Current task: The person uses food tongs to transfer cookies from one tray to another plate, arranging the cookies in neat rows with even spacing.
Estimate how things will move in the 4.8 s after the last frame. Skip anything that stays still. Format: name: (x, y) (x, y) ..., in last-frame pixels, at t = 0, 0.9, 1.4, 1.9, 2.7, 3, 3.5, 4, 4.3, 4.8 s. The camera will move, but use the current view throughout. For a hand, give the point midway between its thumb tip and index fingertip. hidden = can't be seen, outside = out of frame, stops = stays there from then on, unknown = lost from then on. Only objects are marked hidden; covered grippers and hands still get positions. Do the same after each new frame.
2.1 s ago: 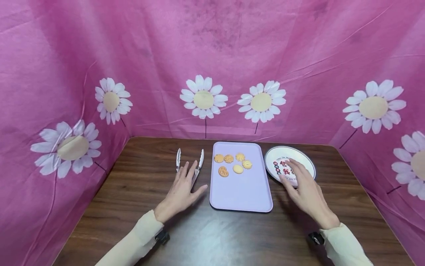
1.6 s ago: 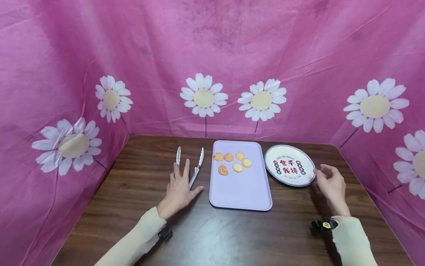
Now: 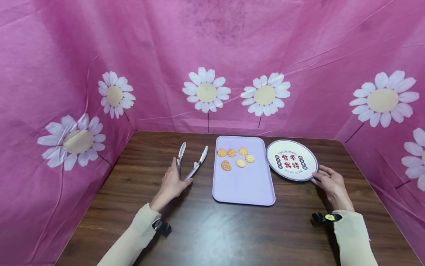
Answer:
white-tipped metal food tongs: (189, 164) (188, 161) (197, 160) (212, 164) (224, 167) (225, 168) (226, 167) (229, 165) (232, 164) (243, 160)
pale yellow round cookie: (241, 163) (241, 163) (241, 163) (241, 163) (241, 163) (241, 163) (242, 162) (246, 161) (250, 159) (262, 156)
left hand: (185, 169) (184, 165) (195, 163) (210, 167) (220, 169) (220, 170) (221, 171) (225, 169) (228, 167) (240, 162)

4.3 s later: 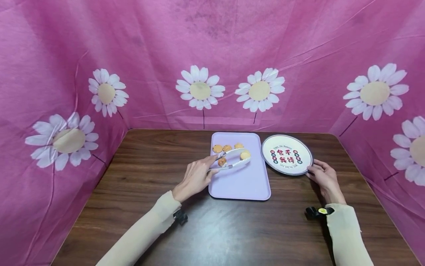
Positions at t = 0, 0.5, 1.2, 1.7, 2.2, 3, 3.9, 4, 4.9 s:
white-tipped metal food tongs: (227, 160) (238, 156) (261, 151) (270, 150) (277, 149) (274, 148) (262, 143) (258, 144) (238, 153)
pale yellow round cookie: (245, 155) (257, 152) (279, 149) (288, 149) (293, 148) stops
left hand: (223, 164) (235, 158) (260, 153) (270, 154) (274, 150) (276, 150) (258, 144) (254, 144) (234, 156)

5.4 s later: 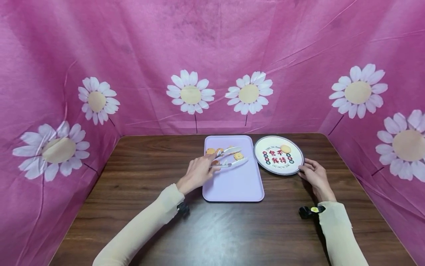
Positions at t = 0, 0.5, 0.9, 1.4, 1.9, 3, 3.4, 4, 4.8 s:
white-tipped metal food tongs: (225, 159) (227, 163) (227, 163) (226, 166) (229, 162) (250, 154) (256, 153) (260, 150) (260, 148)
yellow round embossed cookie: (238, 156) (242, 160) (242, 159) (241, 160) (245, 157) (265, 151) (269, 149) (272, 147) (274, 148)
left hand: (223, 162) (223, 166) (223, 167) (222, 168) (225, 166) (249, 157) (253, 158) (255, 154) (257, 152)

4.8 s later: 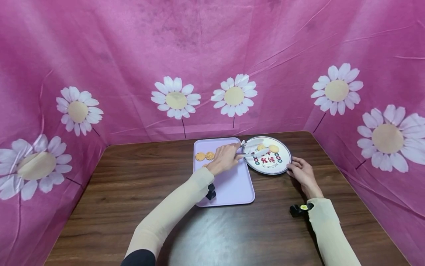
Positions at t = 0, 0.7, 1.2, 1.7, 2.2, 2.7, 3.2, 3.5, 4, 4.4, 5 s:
white-tipped metal food tongs: (248, 149) (235, 146) (216, 151) (207, 156) (207, 158) (208, 159) (210, 159) (211, 157) (222, 153) (234, 152) (240, 150)
golden flower-shaped cookie: (220, 152) (220, 152) (220, 152) (220, 152) (220, 152) (222, 153) (223, 153) (225, 153) (237, 148) (247, 149) (250, 149)
left hand: (245, 153) (232, 148) (213, 153) (204, 158) (203, 160) (204, 161) (205, 161) (206, 160) (218, 156) (230, 155) (235, 155)

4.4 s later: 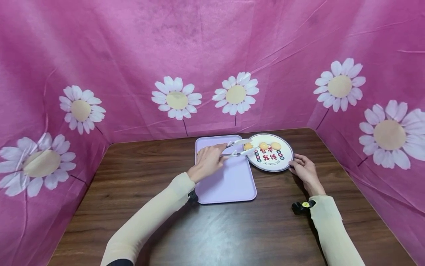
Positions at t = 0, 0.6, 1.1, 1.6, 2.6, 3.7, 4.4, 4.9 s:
white-tipped metal food tongs: (235, 149) (241, 148) (241, 148) (241, 146) (234, 148) (203, 154) (198, 159) (199, 160)
left hand: (232, 152) (237, 153) (239, 151) (239, 151) (231, 150) (199, 158) (195, 164) (196, 165)

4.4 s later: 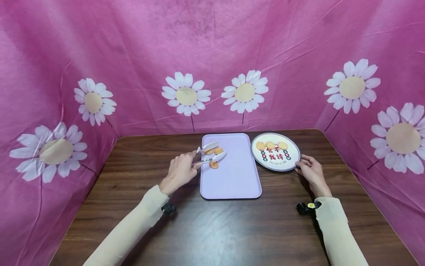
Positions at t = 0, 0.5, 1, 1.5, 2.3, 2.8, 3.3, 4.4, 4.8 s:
white-tipped metal food tongs: (205, 155) (206, 157) (206, 158) (209, 158) (222, 153) (238, 152) (255, 153) (271, 155) (270, 155)
orange-brown patterned cookie: (218, 151) (220, 151) (221, 151) (224, 151) (238, 146) (255, 146) (270, 149) (287, 153) (287, 153)
left hand: (202, 160) (202, 162) (203, 162) (206, 161) (219, 159) (236, 157) (253, 158) (271, 160) (269, 160)

